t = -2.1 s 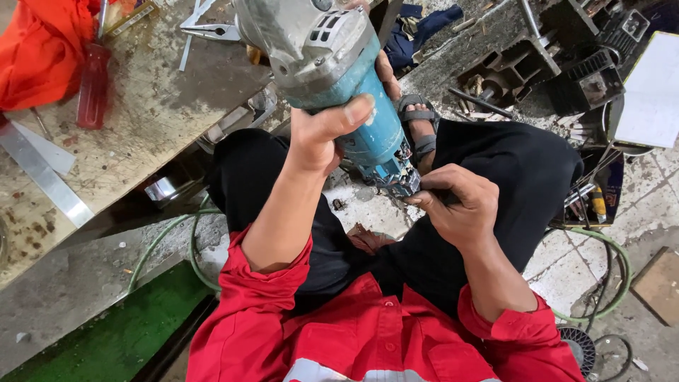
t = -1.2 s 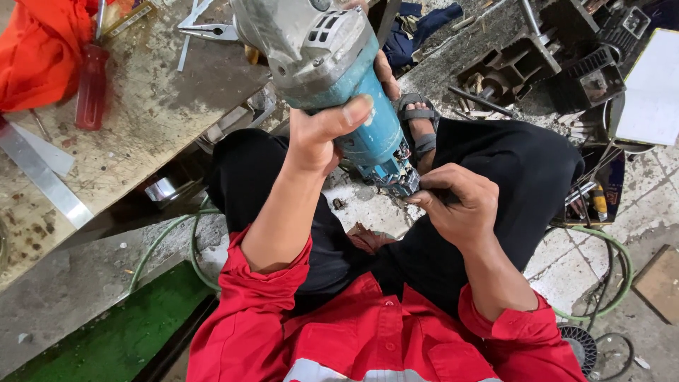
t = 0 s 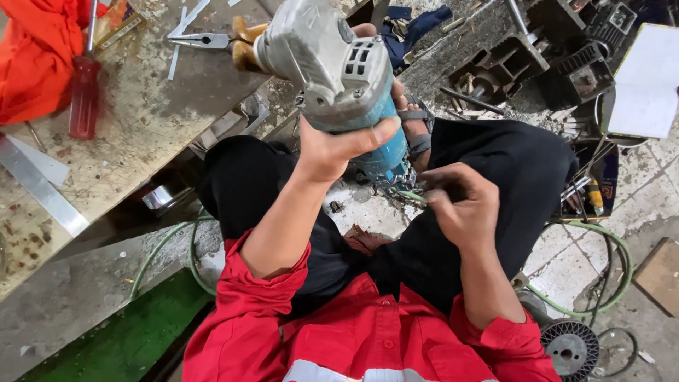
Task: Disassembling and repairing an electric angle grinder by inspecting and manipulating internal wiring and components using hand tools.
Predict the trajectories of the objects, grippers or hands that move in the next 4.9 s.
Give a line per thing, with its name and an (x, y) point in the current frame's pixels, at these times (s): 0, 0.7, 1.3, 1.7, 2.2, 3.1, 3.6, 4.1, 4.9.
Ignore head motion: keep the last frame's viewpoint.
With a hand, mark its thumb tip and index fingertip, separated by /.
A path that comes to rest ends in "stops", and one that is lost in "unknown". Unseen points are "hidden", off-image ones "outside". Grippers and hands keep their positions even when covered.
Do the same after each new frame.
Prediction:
teal and grey angle grinder: (345, 93) (403, 99) (424, 112) (452, 126) (455, 129) stops
left hand: (393, 122)/(370, 31) (443, 142)/(398, 95) (438, 153)/(402, 93) (430, 174)/(415, 99) (439, 169)/(434, 124) stops
right hand: (437, 193)/(428, 178) (436, 147)/(431, 122) (417, 145)/(416, 152) (412, 151)/(428, 141) (407, 154)/(434, 134) (413, 157)/(437, 135) (413, 157)/(437, 135) (417, 157)/(439, 136) (411, 159)/(437, 137)

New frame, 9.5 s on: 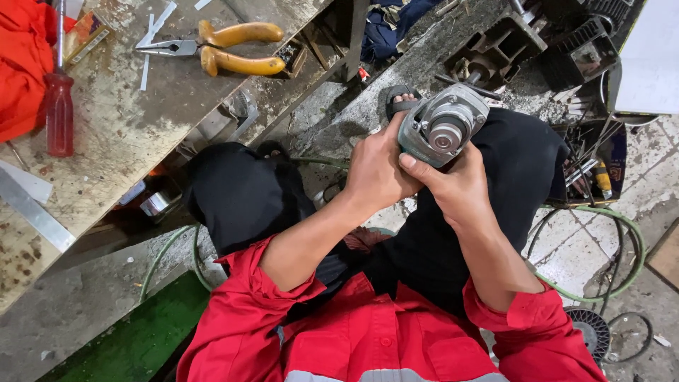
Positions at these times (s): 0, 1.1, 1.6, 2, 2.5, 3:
teal and grey angle grinder: (441, 127) (440, 127) (427, 129) (300, 105) (233, 115) (251, 110)
left hand: (418, 167)/(418, 121) (417, 168)/(416, 121) (416, 162)/(416, 114) (372, 125)/(351, 88) (284, 145)/(272, 89) (294, 143)/(289, 86)
right hand: (392, 158)/(420, 133) (392, 157)/(420, 132) (403, 167)/(425, 137) (442, 143)/(439, 134) (405, 170)/(406, 162) (396, 171)/(408, 162)

